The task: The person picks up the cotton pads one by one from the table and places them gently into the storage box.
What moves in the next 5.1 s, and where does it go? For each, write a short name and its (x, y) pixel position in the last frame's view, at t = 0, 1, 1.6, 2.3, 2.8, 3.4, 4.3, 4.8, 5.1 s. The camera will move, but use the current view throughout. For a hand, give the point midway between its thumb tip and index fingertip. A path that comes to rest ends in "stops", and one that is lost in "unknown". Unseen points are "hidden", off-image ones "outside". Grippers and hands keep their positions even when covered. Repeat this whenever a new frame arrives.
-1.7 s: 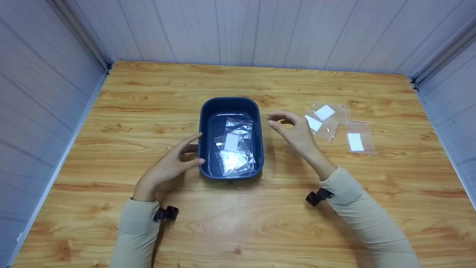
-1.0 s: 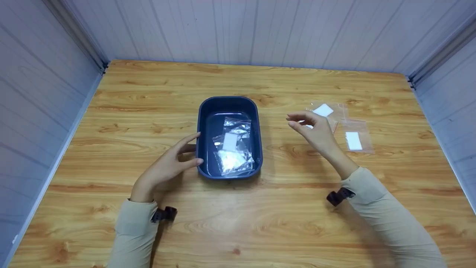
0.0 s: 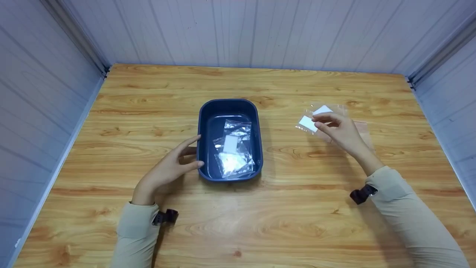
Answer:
right hand: (312, 119) (322, 125) (324, 127) (322, 130) (320, 130) (319, 127) (323, 122) (323, 118) (319, 121)

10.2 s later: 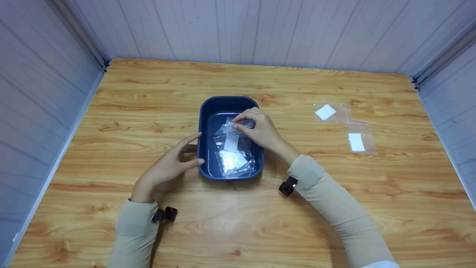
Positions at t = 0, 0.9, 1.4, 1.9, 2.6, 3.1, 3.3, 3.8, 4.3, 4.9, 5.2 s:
cotton pad in clear bag: (227, 131) (232, 140) stops
right hand: (230, 123) (236, 121) (243, 119) (252, 122) (274, 128) (291, 132) (298, 133) (313, 135) (328, 136) (346, 133) (351, 135)

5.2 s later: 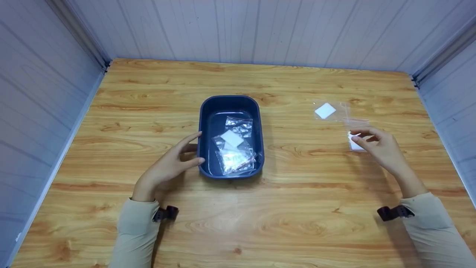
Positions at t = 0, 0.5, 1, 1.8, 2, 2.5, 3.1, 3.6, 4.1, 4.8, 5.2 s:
right hand: (350, 133) (358, 133) (360, 135) (363, 138) (362, 139) (360, 140) (359, 136) (357, 130) (362, 127) (367, 132) (363, 133)

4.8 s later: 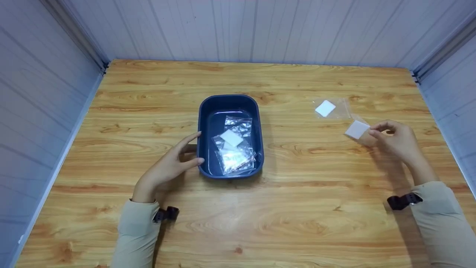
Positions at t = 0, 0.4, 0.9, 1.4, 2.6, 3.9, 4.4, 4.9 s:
cotton pad in clear bag: (358, 130) (354, 131) (344, 131) (337, 131) (306, 132) (264, 132) (251, 132) (244, 129)
right hand: (368, 129) (363, 130) (355, 133) (347, 133) (318, 136) (277, 134) (262, 133) (255, 130)

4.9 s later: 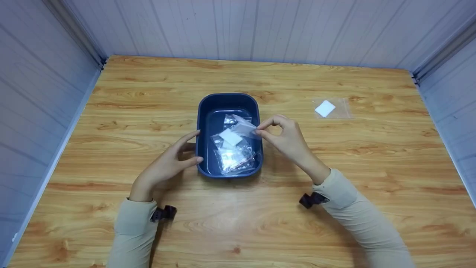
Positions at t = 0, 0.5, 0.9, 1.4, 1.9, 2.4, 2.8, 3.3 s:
cotton pad in clear bag: (243, 128) (239, 125) (236, 123) (234, 121) (235, 119) (235, 116) (236, 123) (237, 125)
right hand: (254, 129) (249, 123) (245, 120) (241, 117) (242, 115) (241, 111) (238, 113) (238, 117)

